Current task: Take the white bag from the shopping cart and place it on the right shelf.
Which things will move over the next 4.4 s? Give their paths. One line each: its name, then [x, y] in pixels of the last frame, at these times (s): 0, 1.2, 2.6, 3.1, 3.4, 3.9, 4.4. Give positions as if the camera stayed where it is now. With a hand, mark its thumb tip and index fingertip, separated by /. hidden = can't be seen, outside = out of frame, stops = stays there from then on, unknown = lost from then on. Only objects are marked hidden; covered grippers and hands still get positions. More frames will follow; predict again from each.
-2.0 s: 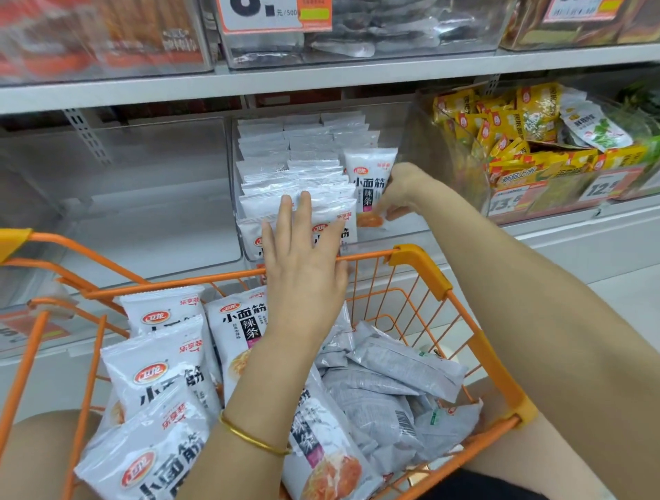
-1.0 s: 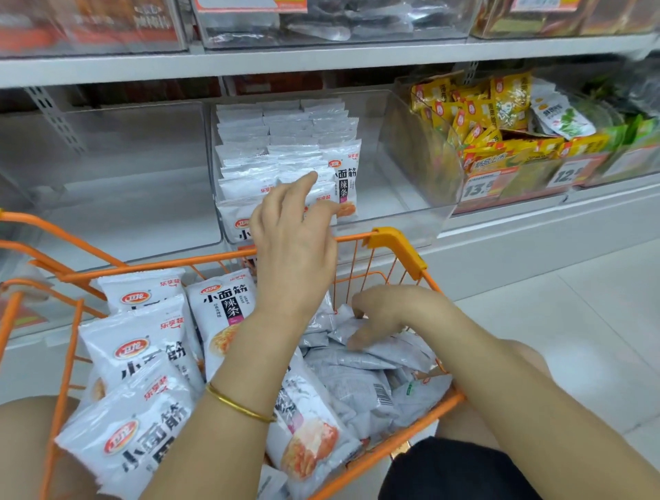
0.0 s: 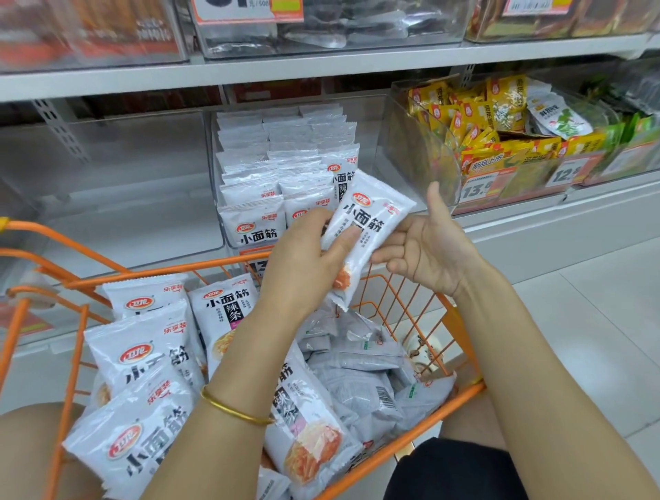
small white snack bag: [363, 233] [347, 190] [349, 187] [349, 187] [349, 187] hidden hidden
small white snack bag: [361, 345] [361, 345] [357, 287] [358, 259] [351, 233] [366, 174] [353, 193]
left hand: [356, 223]/[348, 221] [322, 242]/[325, 222] [369, 242]/[366, 246] [365, 250]/[355, 237] [345, 218]/[334, 210] [328, 246]/[327, 220] [329, 244]/[328, 220]
right hand: [421, 181]/[358, 230] [351, 207]/[353, 200] [352, 247]/[361, 257] [375, 209]/[371, 230] [345, 257]/[345, 246] [366, 197]/[370, 187] [357, 221]/[368, 209]

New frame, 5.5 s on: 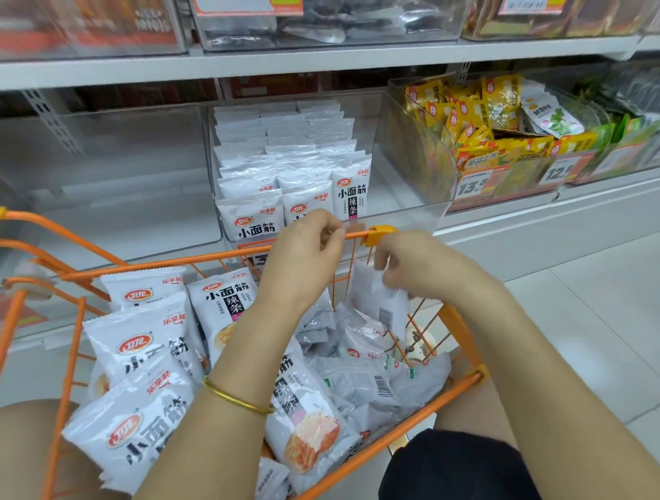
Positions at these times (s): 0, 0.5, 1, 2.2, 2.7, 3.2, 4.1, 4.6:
small white snack bag: [377, 297] [373, 296] [385, 270] [355, 191] stops
small white snack bag: hidden hidden hidden hidden hidden hidden [356, 229] [379, 177]
left hand: [340, 229]/[343, 236] [374, 250]/[378, 279] [381, 280]/[393, 257] [324, 246]/[326, 226] [327, 245]/[330, 226] [324, 244]/[330, 227] [358, 246]/[356, 224] [344, 217]/[328, 184]
right hand: [391, 269]/[379, 269] [365, 258]/[370, 264] [380, 246]/[374, 250] [359, 214]/[367, 202] [374, 187]/[387, 183] [357, 316]/[356, 320] [371, 181]/[368, 189] [373, 195]/[376, 174]

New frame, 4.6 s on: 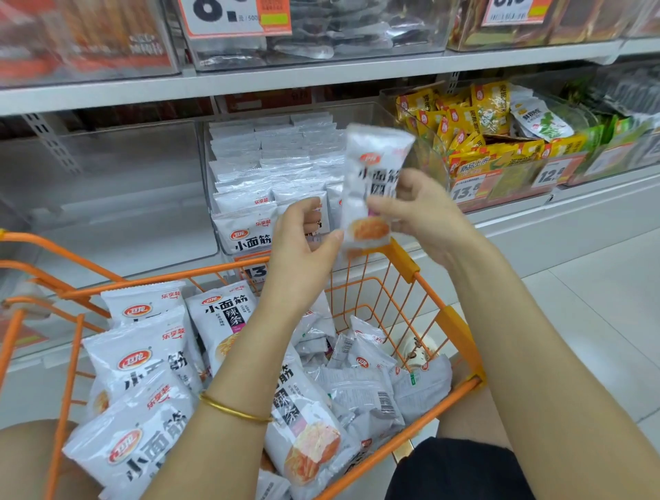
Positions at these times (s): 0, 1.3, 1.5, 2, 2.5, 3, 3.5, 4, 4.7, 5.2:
small white snack bag: [371, 187] [350, 210] stops
small white snack bag: hidden hidden hidden [352, 345] [364, 321] [371, 236] [417, 159] [395, 179] [402, 162] [388, 181]
left hand: [338, 227]/[321, 195] [336, 247]/[332, 217] [336, 247]/[332, 218] [333, 245]/[337, 222] [337, 259]/[353, 242] [369, 235]/[370, 214] [390, 161]/[356, 162] [386, 142]/[394, 150] [407, 124]/[389, 147] [378, 127]/[395, 142]
right hand: [366, 204]/[369, 184] [349, 216]/[369, 212] [352, 217]/[372, 213] [360, 338]/[359, 318] [360, 283]/[370, 280] [412, 176]/[399, 209] [414, 170]/[429, 167] [404, 192]/[402, 178] [394, 185]/[407, 172] [381, 213]/[378, 198]

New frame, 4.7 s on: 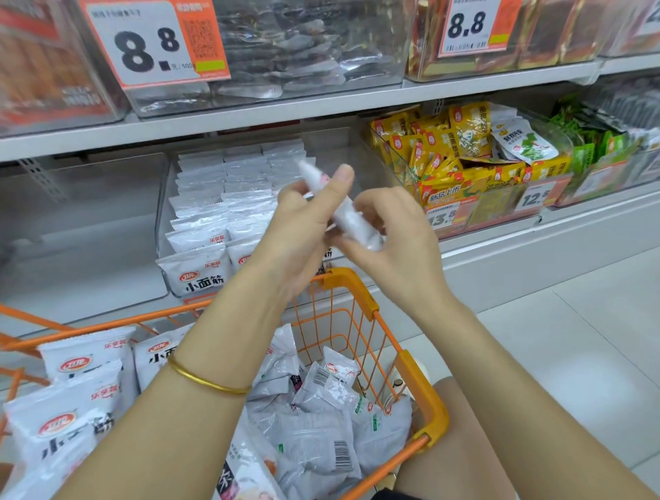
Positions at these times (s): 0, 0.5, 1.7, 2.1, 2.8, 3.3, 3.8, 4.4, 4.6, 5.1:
small white snack bag: [341, 207] [322, 229] [340, 194] [343, 184] [334, 167] [320, 159] stops
left hand: [345, 168]/[339, 186] [314, 172]/[342, 182] [319, 128]/[342, 145] [346, 171]/[342, 161] [313, 196]/[298, 179] [319, 197]/[306, 179] [313, 195]/[303, 184] [285, 304]/[296, 292] [288, 312]/[300, 301] [289, 312]/[303, 301]
right hand: [336, 230]/[352, 215] [322, 259]/[318, 245] [335, 225]/[340, 195] [358, 195]/[348, 178] [334, 185]/[348, 173] [325, 183]/[337, 166] [335, 180]/[346, 166] [324, 372]/[326, 367] [338, 382]/[317, 360] [329, 384]/[317, 378]

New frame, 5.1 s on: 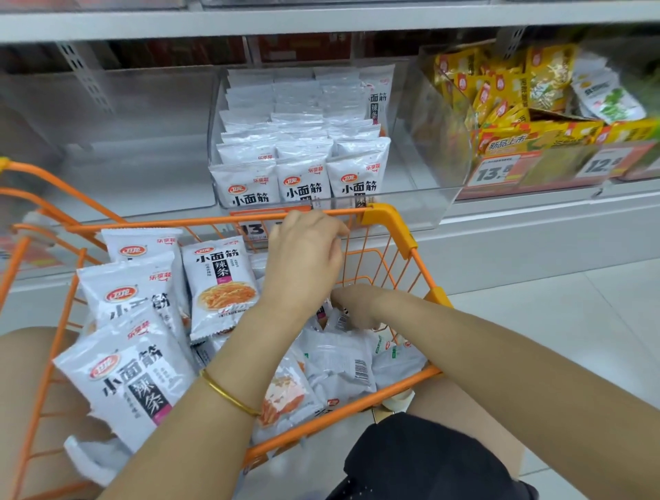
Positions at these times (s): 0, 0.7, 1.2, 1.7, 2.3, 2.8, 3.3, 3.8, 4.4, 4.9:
small white snack bag: [336, 318] [367, 242] [375, 237] [386, 226] [414, 111] [381, 107] [378, 103] stops
small white snack bag: [396, 358] [396, 358] [396, 358] [396, 358] [396, 358] [396, 358] [396, 358] [396, 358] [403, 365] [399, 288]
left hand: [331, 237]/[345, 229] [341, 213]/[355, 239] [372, 222]/[365, 205] [389, 230]/[379, 193] [353, 183]/[345, 143] [345, 187]/[344, 141] [341, 188]/[344, 140] [345, 177]/[346, 137] [355, 223]/[362, 203] [387, 216]/[388, 216]
right hand: [353, 317]/[341, 311] [409, 274]/[402, 272] [367, 267]/[377, 227] [382, 248]/[387, 219] [419, 125]/[435, 105] [385, 122]/[381, 115] [384, 127]/[397, 115] [409, 162]/[393, 147] [394, 353]/[396, 340] [395, 257]/[392, 265]

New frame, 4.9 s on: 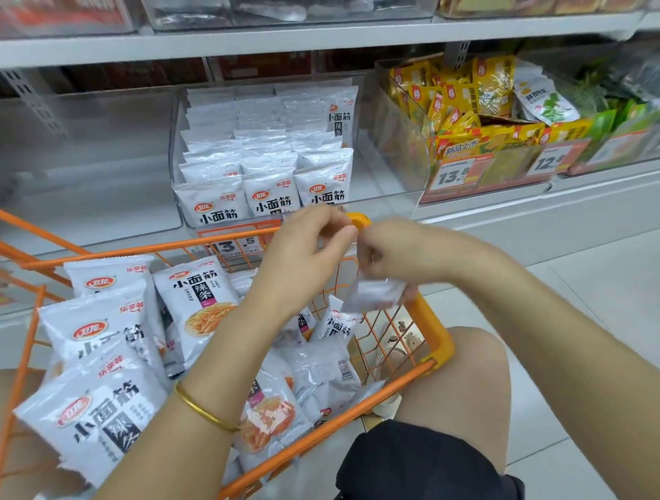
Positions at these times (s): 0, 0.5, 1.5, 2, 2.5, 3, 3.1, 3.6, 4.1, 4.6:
small white snack bag: [373, 294] [351, 246] [352, 111] [346, 122] [346, 121] [341, 119] stops
small white snack bag: [320, 364] [320, 364] [320, 364] [320, 364] [320, 364] [320, 364] [320, 364] [332, 327] [318, 245] [328, 241]
left hand: [355, 225]/[356, 225] [342, 233]/[346, 222] [323, 184]/[309, 154] [320, 196]/[307, 147] [318, 195]/[304, 145] [288, 234]/[292, 206] [288, 239]/[294, 222] [306, 258]/[313, 243] [329, 255]/[325, 231] [306, 253]/[299, 230]
right hand: [367, 264]/[364, 272] [353, 208]/[349, 231] [359, 131]/[372, 115] [355, 132]/[361, 125] [356, 137]/[365, 134] [335, 220]/[322, 213] [315, 298]/[314, 293] [333, 313]/[341, 301] [367, 171]/[345, 226] [357, 226]/[367, 215]

